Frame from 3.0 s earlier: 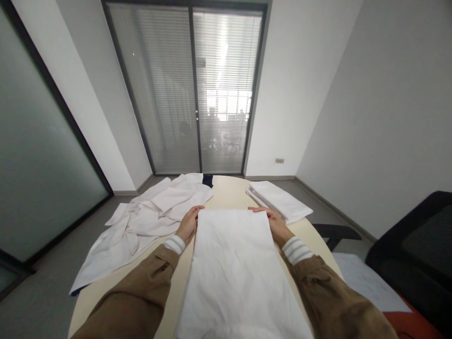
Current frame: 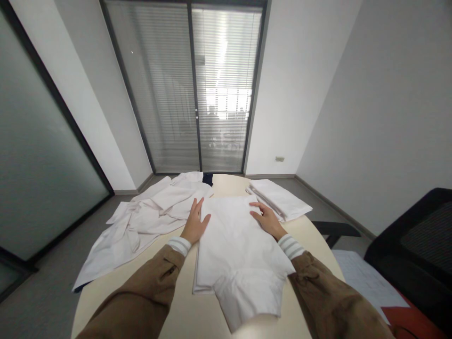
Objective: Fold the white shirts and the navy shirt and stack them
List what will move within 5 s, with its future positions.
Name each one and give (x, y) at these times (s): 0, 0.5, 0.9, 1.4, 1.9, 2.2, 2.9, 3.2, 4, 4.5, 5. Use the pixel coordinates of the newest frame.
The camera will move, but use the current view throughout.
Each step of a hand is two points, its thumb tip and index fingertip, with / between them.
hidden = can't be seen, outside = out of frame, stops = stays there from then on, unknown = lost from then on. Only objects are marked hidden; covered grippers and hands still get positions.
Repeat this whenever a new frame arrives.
white shirt: (235, 247) (237, 245) (236, 240) (234, 233) (235, 239) (233, 228) (226, 220) (224, 219) stops
left hand: (211, 215)/(204, 199) (215, 291)/(229, 255) (214, 269)/(222, 256) (212, 248)/(216, 236) (204, 215)/(203, 207) (207, 216)/(205, 203) (208, 229)/(206, 216) (201, 226)/(198, 215) (200, 232)/(198, 221) (211, 246)/(217, 228) (210, 257)/(204, 263)
right hand: (250, 213)/(250, 206) (250, 216)/(250, 204) (254, 219)/(251, 208) (254, 220)/(252, 213) (259, 224)/(250, 208) (255, 213)/(254, 194) (249, 222)/(245, 211) (248, 227)/(242, 215) (246, 231)/(244, 228) (237, 251)/(227, 231) (239, 256)/(240, 254)

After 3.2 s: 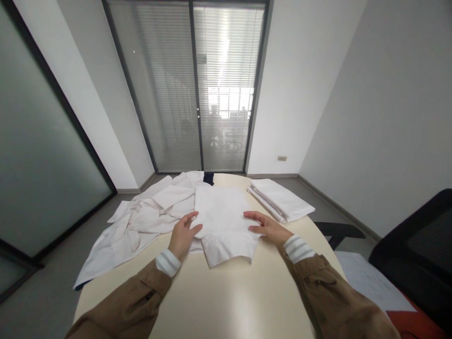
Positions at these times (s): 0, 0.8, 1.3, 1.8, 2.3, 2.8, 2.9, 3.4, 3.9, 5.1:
left hand: (202, 226)/(198, 214) (200, 232)/(198, 221) (212, 246)/(217, 228) (210, 258)/(204, 263) (205, 254)/(206, 241) (193, 247)/(206, 242) (195, 242)/(204, 241) (188, 239)/(200, 234) (200, 239)/(210, 235) (201, 220)/(199, 222)
right hand: (249, 228)/(243, 215) (247, 231)/(245, 229) (237, 252)/(227, 232) (240, 257)/(241, 255) (253, 253)/(247, 237) (254, 246)/(244, 237) (251, 242)/(244, 236) (247, 243)/(238, 233) (240, 232)/(244, 233) (248, 221)/(245, 221)

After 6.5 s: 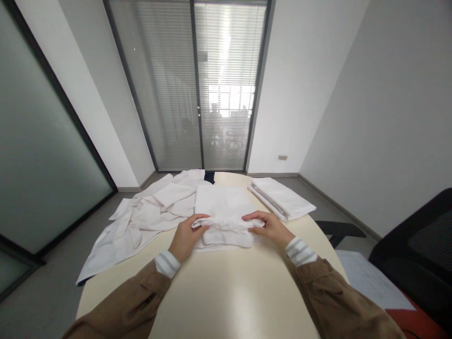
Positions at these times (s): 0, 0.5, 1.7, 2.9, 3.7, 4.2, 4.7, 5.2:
left hand: (209, 226)/(210, 218) (207, 217)/(205, 213) (205, 223)/(206, 216) (212, 242)/(213, 234) (212, 251)/(211, 247) (213, 249)/(211, 249) (211, 251)/(209, 249) (209, 252)/(208, 246)
right hand: (248, 230)/(244, 220) (248, 222)/(246, 206) (243, 227)/(238, 215) (241, 235)/(238, 229) (242, 247)/(237, 241) (241, 250)/(236, 240) (246, 244)/(239, 242) (247, 249)/(243, 238)

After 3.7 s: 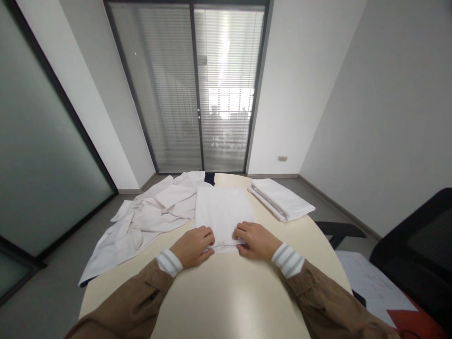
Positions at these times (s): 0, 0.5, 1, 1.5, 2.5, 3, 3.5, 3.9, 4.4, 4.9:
white shirt: (224, 217) (224, 218) (225, 217) (225, 218) (226, 219) (225, 219) (225, 219) (225, 220) (228, 234) (231, 248)
left hand: (213, 251)/(211, 247) (213, 249)/(212, 249) (212, 251)/(210, 249) (210, 252)/(208, 246) (216, 254)/(211, 253) (219, 254)/(226, 246) (218, 252)/(225, 244) (219, 257)/(220, 255) (219, 264)/(217, 275) (220, 235)/(223, 214)
right hand: (242, 247)/(237, 241) (241, 250)/(236, 240) (246, 244)/(239, 242) (247, 249)/(243, 238) (233, 252)/(229, 242) (235, 249)/(229, 244) (234, 248)/(234, 247) (232, 258)/(232, 256) (234, 270)/(221, 242) (233, 285)/(218, 259)

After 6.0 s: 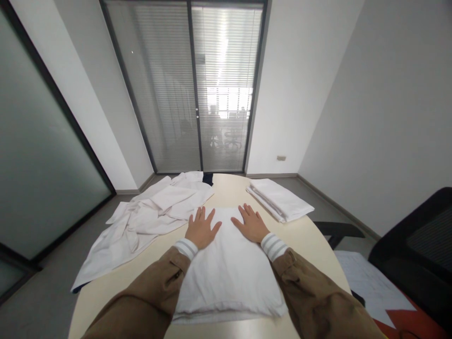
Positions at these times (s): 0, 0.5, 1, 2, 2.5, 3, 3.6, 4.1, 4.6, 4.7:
white shirt: (229, 260) (226, 261) (232, 248) (228, 228) (229, 229) (230, 225) (231, 224) (231, 235) stops
left hand: (218, 222)/(213, 210) (199, 210)/(196, 204) (208, 210)/(204, 206) (205, 213)/(197, 197) (207, 222)/(206, 204) (206, 225)/(209, 214) (205, 218)/(208, 207) (203, 219)/(202, 211) (204, 219)/(202, 215) (204, 220)/(198, 218)
right hand: (233, 218)/(241, 207) (249, 208)/(250, 200) (254, 202)/(256, 192) (247, 214)/(247, 200) (248, 221)/(245, 203) (252, 224)/(248, 210) (251, 222)/(248, 207) (252, 216)/(249, 210) (254, 214)/(256, 212) (254, 214)/(255, 211)

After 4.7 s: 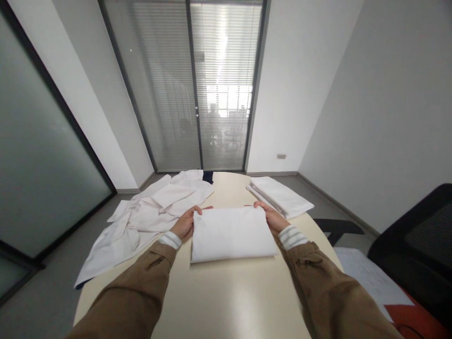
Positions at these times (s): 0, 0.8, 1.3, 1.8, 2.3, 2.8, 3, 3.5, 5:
white shirt: (232, 234) (230, 226) (230, 224) (232, 222) (231, 221) (230, 220) (230, 220) (229, 218) (228, 216)
left hand: (204, 217)/(199, 215) (203, 207)/(197, 203) (204, 209)/(198, 208) (207, 214)/(207, 203) (223, 236)/(227, 216) (219, 230)/(225, 215) (219, 231)/(225, 215) (222, 232)/(225, 217) (212, 232)/(230, 219)
right hand: (254, 211)/(255, 208) (254, 206)/(251, 202) (255, 204)/(252, 196) (253, 207)/(252, 196) (251, 239)/(242, 212) (257, 238)/(248, 215) (258, 239)/(248, 215) (256, 232)/(246, 218) (259, 230)/(251, 214)

